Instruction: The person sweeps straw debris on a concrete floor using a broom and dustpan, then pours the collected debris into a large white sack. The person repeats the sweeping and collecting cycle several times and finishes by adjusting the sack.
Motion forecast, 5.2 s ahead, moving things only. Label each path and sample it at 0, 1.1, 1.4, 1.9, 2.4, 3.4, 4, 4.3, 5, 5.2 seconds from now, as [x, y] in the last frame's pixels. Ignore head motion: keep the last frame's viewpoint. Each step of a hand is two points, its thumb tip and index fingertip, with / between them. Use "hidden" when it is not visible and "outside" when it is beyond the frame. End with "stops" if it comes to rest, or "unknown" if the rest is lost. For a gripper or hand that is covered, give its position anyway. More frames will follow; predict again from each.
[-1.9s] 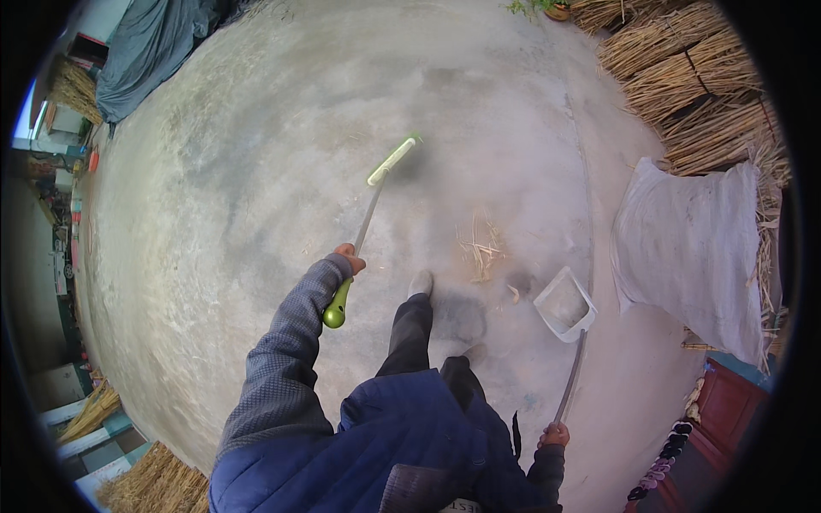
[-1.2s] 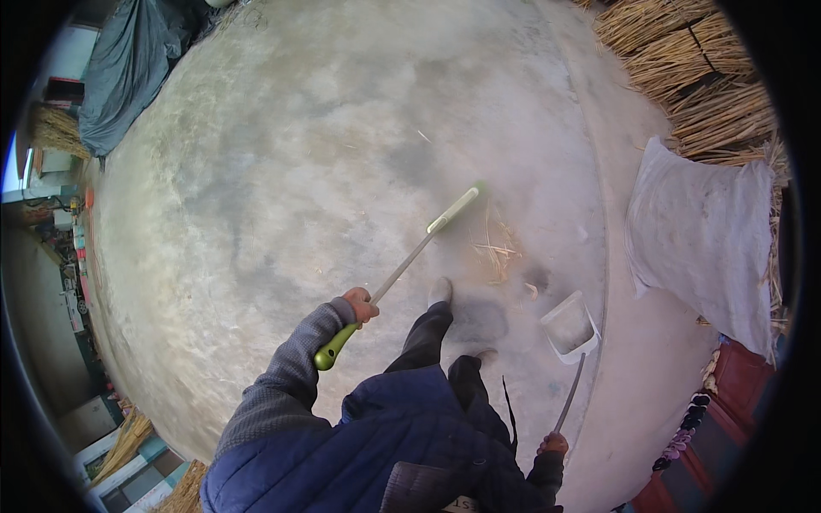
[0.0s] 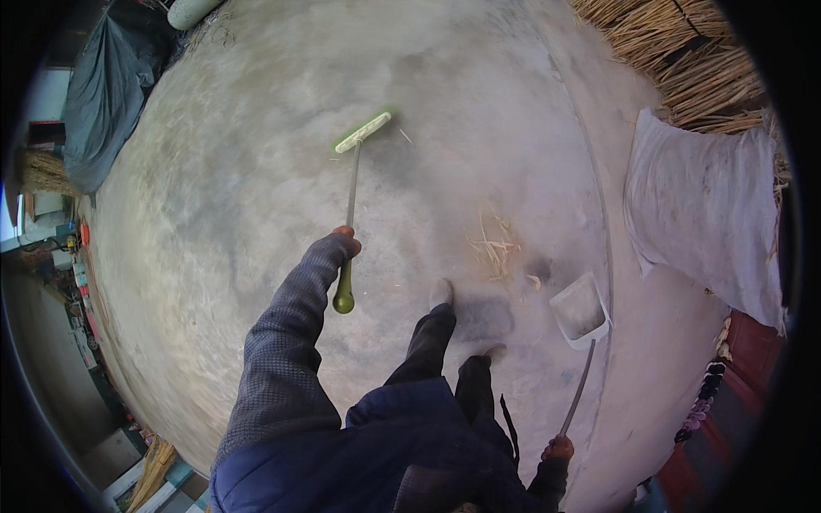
green broom with metal handle: [362, 133] [579, 205] [603, 233] [556, 296] [492, 277] [566, 365] [491, 354] [556, 385] [556, 327] [543, 372]
white long-handled dustpan: [580, 312] [565, 354] [567, 361] [569, 360] [563, 363] [559, 371] [549, 370] [554, 372] [554, 365] [553, 365]
small pile of straw debris: [496, 244] [496, 244] [496, 244] [508, 287] [522, 311] [567, 382] [538, 359] [545, 360] stops
left hand: [354, 247]/[350, 247] [503, 279]/[496, 270] [507, 289]/[504, 282] [421, 351]/[416, 342] [404, 382]/[398, 383] [471, 447]/[464, 440] [464, 447]/[455, 446] [491, 466]/[483, 469] [478, 417]/[473, 410] [455, 451]/[449, 444]
right hand: [559, 435]/[558, 437] [541, 447]/[539, 445] [537, 451]/[535, 447] [557, 438]/[553, 436] [578, 428]/[577, 432] [574, 418]/[575, 422] [576, 419]/[579, 420] [576, 416]/[579, 418] [566, 423]/[565, 423] [562, 418]/[561, 420]

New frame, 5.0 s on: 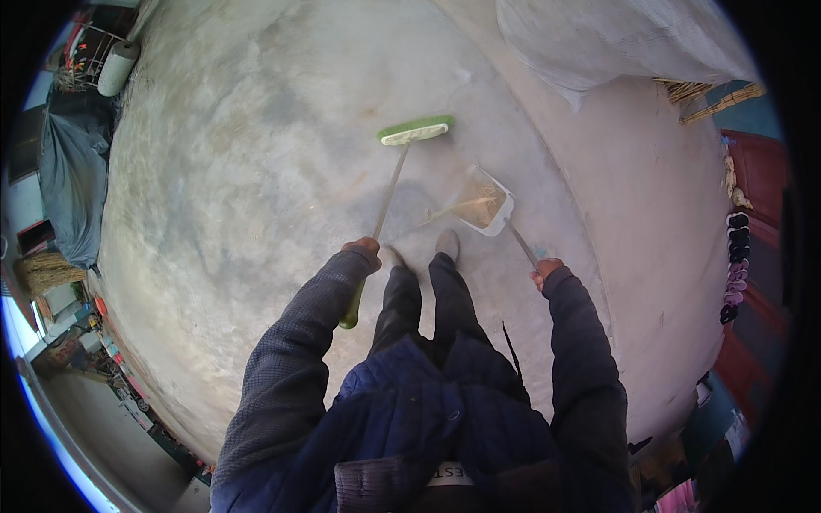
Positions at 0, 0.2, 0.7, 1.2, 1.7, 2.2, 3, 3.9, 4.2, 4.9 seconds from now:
green broom with metal handle: [414, 132] [429, 188] [352, 207] [465, 214] [435, 194] [340, 211] [404, 183] [397, 183] [399, 185] [410, 184]
white long-handled dustpan: [482, 203] [482, 204] [483, 211] [490, 218] [494, 210] [554, 195] [747, 261] hidden hidden hidden
small pile of straw debris: [480, 203] [479, 203] [483, 209] [489, 210] [487, 201] [547, 184] [739, 254] hidden hidden hidden
left hand: [373, 260]/[370, 256] [359, 308]/[355, 303] [340, 345]/[334, 347] [435, 346]/[430, 354] [404, 390]/[404, 388] [364, 324]/[362, 332] [375, 263]/[370, 266] [395, 258]/[398, 263] [398, 265]/[396, 270] [381, 274]/[375, 277]
right hand: [533, 271]/[534, 274] [527, 268]/[529, 272] [541, 272]/[540, 275] [545, 269]/[545, 273] [556, 275]/[554, 276] [612, 319]/[606, 315] [671, 430]/[667, 430] unknown

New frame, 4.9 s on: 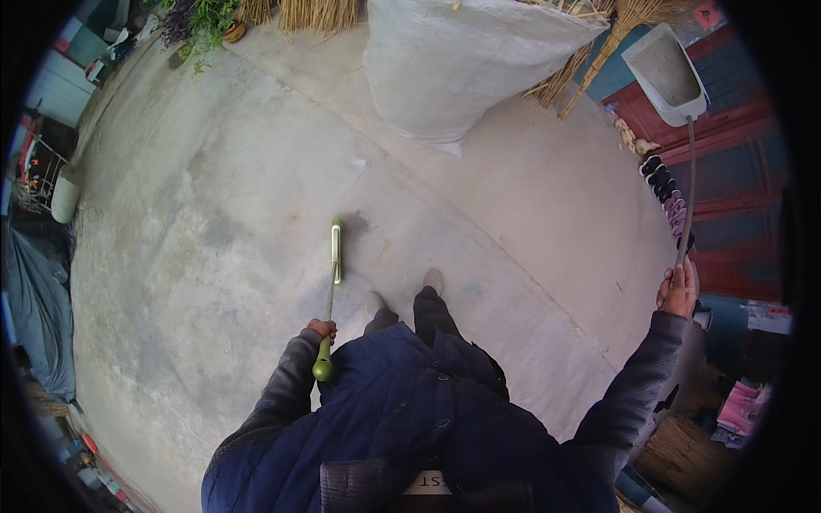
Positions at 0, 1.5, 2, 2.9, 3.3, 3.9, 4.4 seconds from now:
green broom with metal handle: [336, 253] [437, 221] [447, 250] [228, 295] [246, 220] [212, 93] [253, 78]
white long-handled dustpan: [666, 76] [454, 266] [457, 270] [380, 198] [354, 174] [323, 147] [306, 160]
left hand: [335, 326]/[331, 330] [409, 333]/[403, 342] [440, 339]/[434, 346] [274, 328]/[271, 331] [279, 243]/[273, 249] [211, 152]/[209, 157] [228, 147]/[227, 150]
right hand: [678, 268]/[680, 255] [488, 311]/[495, 312] [489, 313]/[496, 314] [460, 255]/[458, 262] [435, 211]/[434, 217] [377, 198]/[375, 202] [310, 225]/[309, 227]

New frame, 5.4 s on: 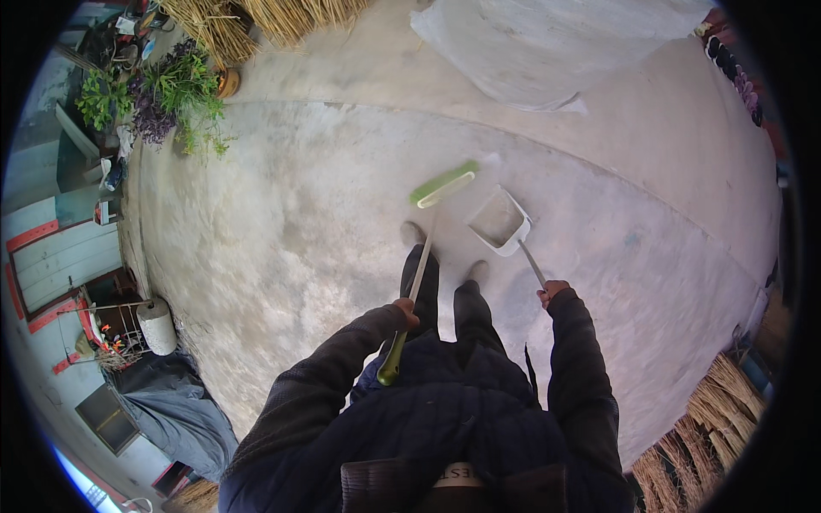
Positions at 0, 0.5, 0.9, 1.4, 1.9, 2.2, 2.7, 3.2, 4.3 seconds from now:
green broom with metal handle: [445, 186] [459, 163] [461, 224] [359, 223] [485, 231] [439, 194] [436, 171] [520, 247] [466, 335]
white long-handled dustpan: [500, 222] [504, 224] [492, 233] [492, 238] [504, 240] [497, 239] [537, 227] [535, 241] [525, 278]
left hand: [416, 318]/[407, 314] [414, 298]/[405, 294] [432, 320]/[431, 313] [403, 315]/[398, 318] [446, 329]/[441, 337] [401, 312]/[401, 313] [451, 271]/[443, 271] [500, 335]/[495, 338] [492, 413]/[493, 411]
right hand: [541, 288]/[541, 292] [547, 294]/[544, 297] [554, 277]/[551, 280] [559, 286]/[555, 289] [542, 293]/[548, 294] [556, 300]/[554, 303] [580, 291]/[578, 293] [585, 271]/[588, 274] [599, 288]/[600, 292]

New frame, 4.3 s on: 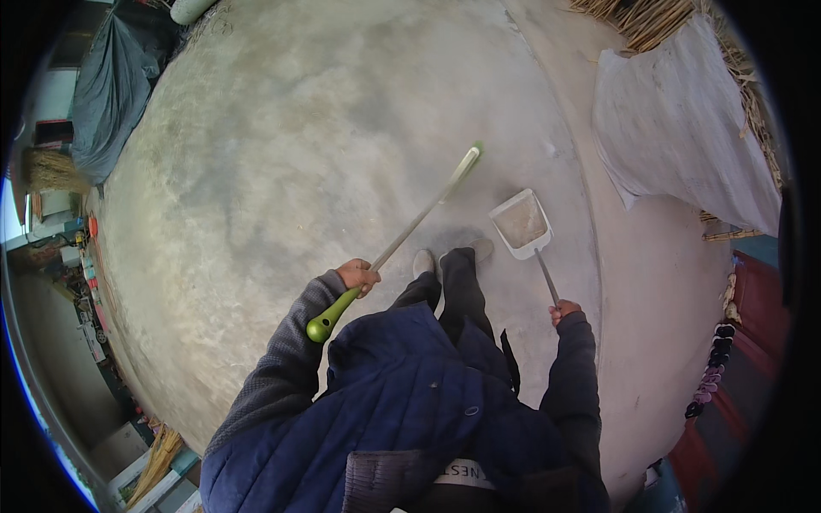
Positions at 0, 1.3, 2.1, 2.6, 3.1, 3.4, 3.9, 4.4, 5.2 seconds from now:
green broom with metal handle: [460, 173] [423, 223] [284, 171] [347, 118] [289, 98] [353, 122] [351, 115] [389, 164] [428, 136]
white long-handled dustpan: [521, 223] [495, 231] [383, 143] [413, 146] [411, 143] [420, 143] [444, 139] [647, 219] hidden
left hand: [378, 279]/[378, 282] [404, 360]/[405, 362] [332, 228]/[331, 234] [321, 233]/[318, 241] [315, 169]/[311, 174] [328, 224]/[322, 230] [311, 221]/[310, 226] [384, 195]/[384, 198] [431, 171]/[431, 170]
right hand: [559, 304]/[558, 307] [562, 287]/[561, 286] [459, 170]/[455, 173] [468, 174]/[467, 175] [464, 194]/[469, 200] [469, 194]/[468, 196] [502, 235]/[499, 237] [586, 386]/[586, 376] unknown

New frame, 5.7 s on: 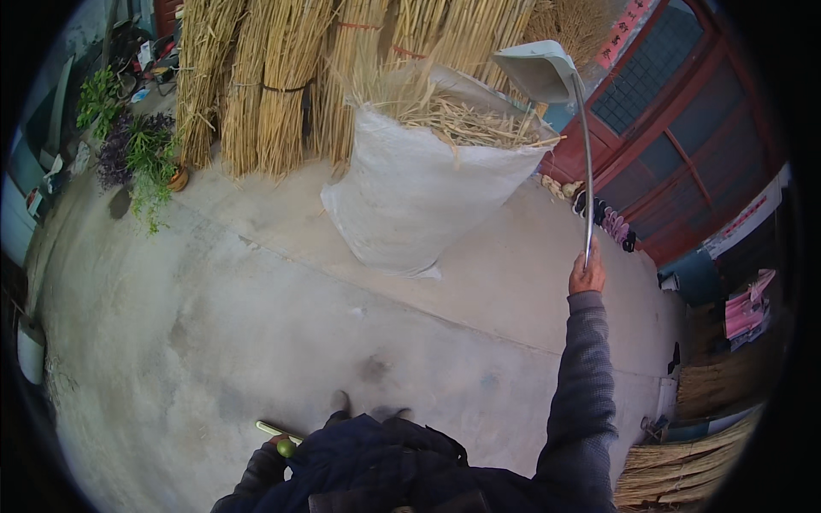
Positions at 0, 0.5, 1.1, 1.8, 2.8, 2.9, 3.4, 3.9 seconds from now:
green broom with metal handle: [278, 433] [323, 394] [393, 320] [412, 328] [544, 315] [558, 310] [600, 296] [601, 272]
white long-handled dustpan: [540, 72] [625, 200] [514, 345] [525, 358] [550, 392] [558, 393] [580, 388] [616, 338]
left hand: [296, 448]/[292, 446] [315, 409]/[314, 414] [370, 378]/[364, 383] [379, 336]/[376, 337] [515, 322]/[516, 322] [532, 319]/[531, 321] [586, 299]/[586, 301] [593, 286]/[595, 287]
right hand: [584, 256]/[594, 240] [602, 325]/[599, 320] [529, 401]/[530, 402] [519, 412]/[517, 412] [541, 433]/[540, 434] [549, 433]/[547, 435] [579, 427]/[576, 429] [625, 372]/[624, 375]

